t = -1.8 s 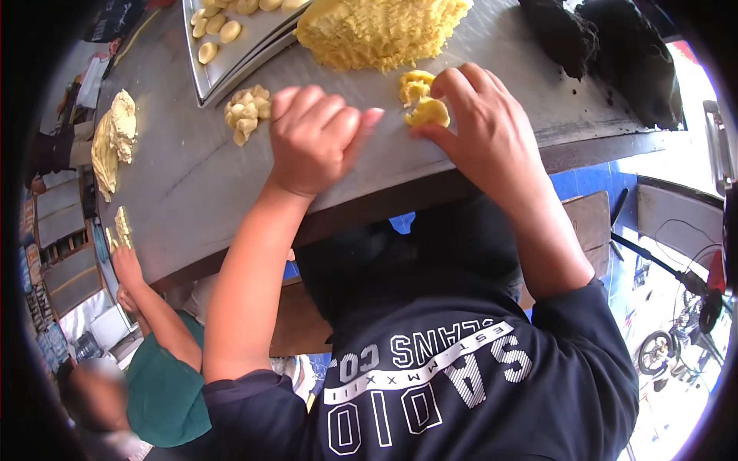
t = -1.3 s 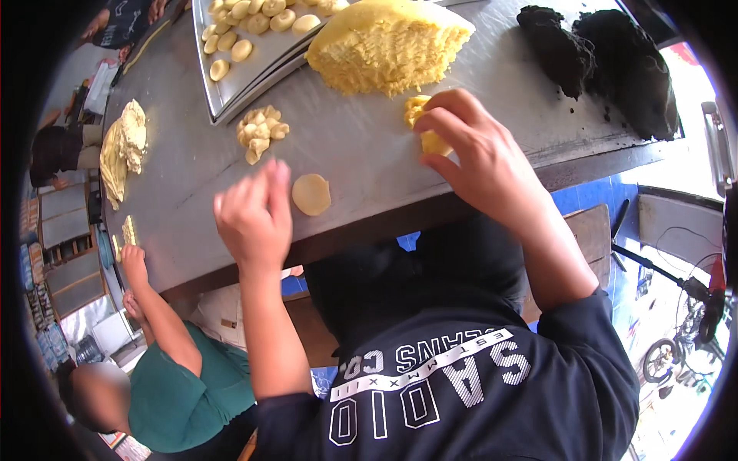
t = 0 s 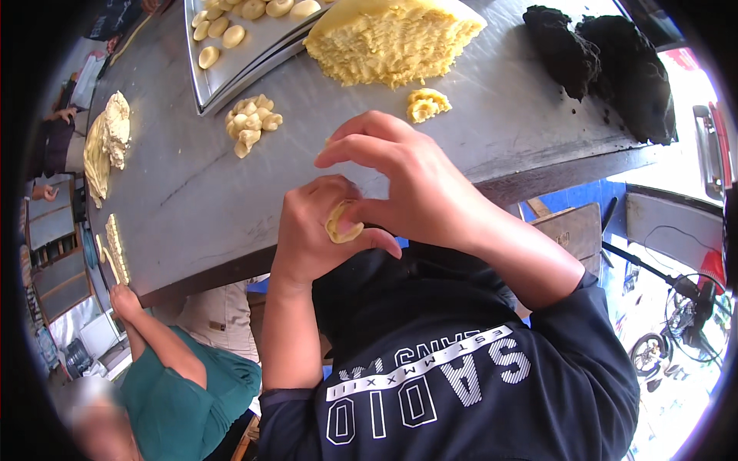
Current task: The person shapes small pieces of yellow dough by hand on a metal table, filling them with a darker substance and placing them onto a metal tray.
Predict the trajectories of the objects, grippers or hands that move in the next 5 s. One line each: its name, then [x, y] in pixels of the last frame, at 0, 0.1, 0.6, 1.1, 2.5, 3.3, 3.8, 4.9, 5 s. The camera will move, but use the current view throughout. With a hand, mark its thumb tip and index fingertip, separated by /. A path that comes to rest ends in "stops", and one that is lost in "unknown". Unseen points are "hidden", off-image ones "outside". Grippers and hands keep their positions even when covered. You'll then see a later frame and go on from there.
small pale dough piece: [343, 222] [340, 224] [313, 198] [340, 214] [307, 200] [332, 175] [321, 188] stops
left hand: [394, 241]/[353, 207] [396, 235]/[353, 201] [322, 179]/[338, 193] [395, 223]/[358, 199] [319, 179]/[330, 210] [331, 176]/[324, 130] [315, 185]/[309, 155] [321, 190]/[309, 188] [318, 186]/[305, 186]
right hand: [354, 206]/[325, 167] [351, 203]/[318, 170] [414, 132]/[416, 125] [372, 218]/[366, 198] [374, 129]/[369, 103] [411, 134]/[396, 124] [399, 146]/[387, 138] [405, 143]/[393, 131] [405, 145]/[397, 137]

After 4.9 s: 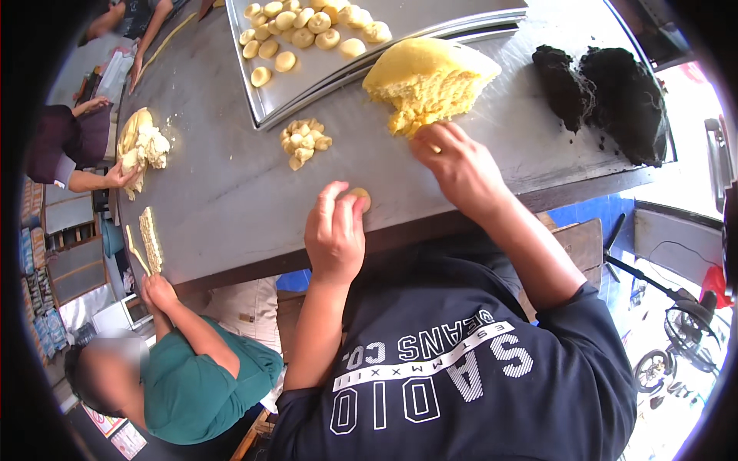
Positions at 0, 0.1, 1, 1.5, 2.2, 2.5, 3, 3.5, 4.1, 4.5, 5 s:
small pale dough piece: [359, 199] [358, 200] [305, 113] hidden hidden hidden hidden hidden hidden hidden hidden
small pale dough piece: hidden hidden hidden [300, 176] [327, 192] [331, 194] [337, 198] [343, 202] [352, 197] [352, 206] [372, 223]
small lump of yellow filling: hidden hidden [417, 168] [430, 159] [444, 153] [444, 158] [437, 160] [420, 173] [397, 190] [363, 205] hidden
left hand: [360, 201]/[351, 199] [358, 198]/[347, 197] [301, 172]/[280, 138] [303, 180]/[293, 173] [340, 196]/[333, 182] [355, 210]/[350, 194] [397, 141]/[377, 154] [323, 137]/[331, 146] [333, 191]/[327, 176] [371, 198]/[358, 179] [413, 238]/[382, 207]
right hand: [429, 167]/[421, 157] [429, 169]/[423, 162] [432, 179]/[422, 169] [441, 169]/[438, 151] [447, 157]/[450, 150] [444, 162]/[443, 147] [436, 161]/[441, 150] [427, 166]/[434, 159] [405, 197]/[399, 183] [378, 206]/[371, 191] [375, 213]/[358, 178]

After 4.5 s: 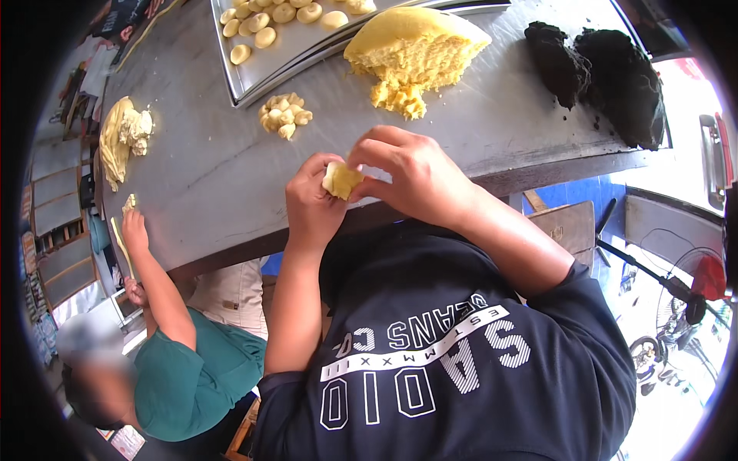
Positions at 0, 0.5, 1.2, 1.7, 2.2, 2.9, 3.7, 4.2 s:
small pale dough piece: [336, 181] [356, 198] [315, 162] [347, 189] [343, 191] [331, 182] [319, 174] [343, 178]
left hand: [356, 173]/[342, 153] [400, 215]/[367, 183] [321, 152]/[333, 157] [393, 217]/[366, 182] [392, 195]/[363, 188] [330, 163]/[340, 184] [326, 170]/[311, 145] [346, 182]/[344, 146]
right hand: [362, 180]/[355, 165] [359, 188]/[341, 151] [403, 156]/[396, 152] [374, 181]/[373, 174] [375, 143]/[376, 127] [397, 118]/[399, 110] [357, 116]/[354, 101] [403, 151]/[388, 132]

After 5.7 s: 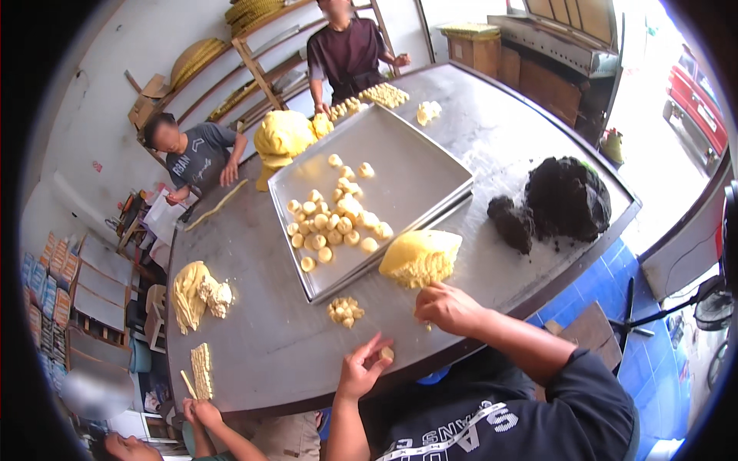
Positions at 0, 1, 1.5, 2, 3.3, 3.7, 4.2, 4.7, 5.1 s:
small pale dough piece: hidden hidden hidden hidden hidden hidden [346, 349] [370, 350] hidden
small lump of yellow filling: hidden hidden hidden hidden [435, 318] [407, 339] [431, 309] [443, 314] [438, 312]
left hand: [391, 359]/[378, 331] [385, 350]/[378, 333] [389, 366]/[381, 335] [383, 362]/[372, 341] [381, 348]/[377, 347] [350, 323]/[336, 322] [349, 345]/[350, 340] [377, 353]/[370, 344] [376, 355]/[373, 348]
right hand: [427, 320]/[424, 320] [421, 334]/[416, 328] [429, 340]/[416, 334] [431, 310]/[423, 306] [439, 328]/[429, 323] [419, 347]/[411, 345] [439, 320]/[434, 311] [442, 325]/[443, 315] [434, 322]/[431, 315]

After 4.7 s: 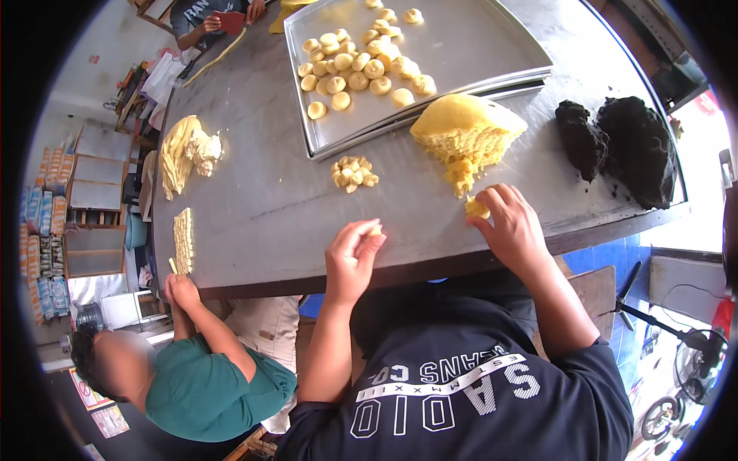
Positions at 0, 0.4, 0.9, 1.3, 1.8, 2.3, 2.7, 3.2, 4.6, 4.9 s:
small pale dough piece: [375, 230] hidden hidden hidden [382, 235] [388, 237] [403, 252] [402, 234] hidden [383, 241]
small lump of yellow filling: [476, 209] [471, 205] [465, 200] [459, 209] [452, 220] [398, 239] hidden hidden hidden hidden
left hand: [383, 236]/[377, 223] [381, 238]/[380, 228] [419, 174]/[403, 185] [402, 177]/[398, 188] [373, 233]/[369, 231] [399, 235]/[396, 225] [436, 275]/[409, 242] [412, 242]/[415, 235] [417, 236]/[402, 248] [409, 241]/[398, 251]
right hand: [471, 222]/[476, 210] [461, 215]/[460, 205] [470, 212]/[467, 202] [452, 209]/[460, 204] [458, 230]/[453, 212] [414, 244]/[408, 234] [419, 253]/[407, 232] [465, 211]/[462, 201] [460, 197]/[454, 186] [458, 205]/[454, 197]

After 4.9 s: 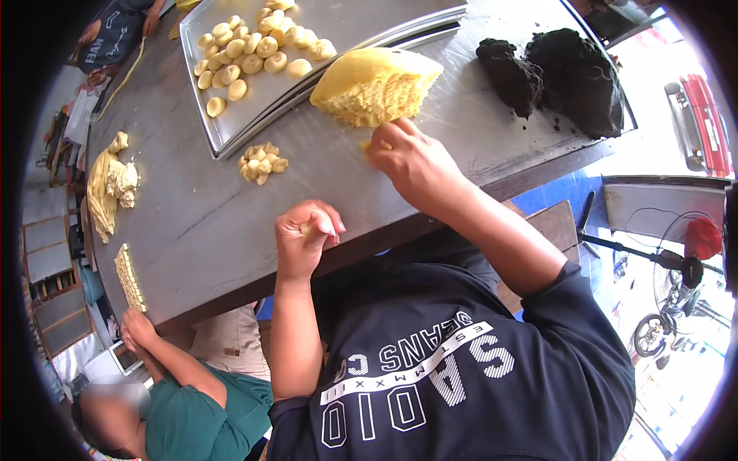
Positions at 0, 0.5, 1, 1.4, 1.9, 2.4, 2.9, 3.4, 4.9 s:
small pale dough piece: [306, 228] [307, 224] [309, 221] [310, 218] [305, 212] [325, 210] [319, 217] [329, 225] [322, 225]
left hand: [332, 222]/[325, 234] [312, 219]/[319, 240] [313, 220]/[311, 212] [314, 216]/[303, 196] [297, 208]/[287, 197] [320, 207]/[311, 182] [326, 223]/[297, 180] [332, 225]/[322, 197] [325, 227]/[318, 227]
right hand: [382, 168]/[376, 161] [346, 145]/[345, 124] [345, 186]/[341, 177] [327, 159]/[324, 150] [323, 159]/[321, 157] [390, 168]/[372, 154] [370, 158]/[352, 151] [360, 180]/[353, 169] [379, 185]/[376, 181]

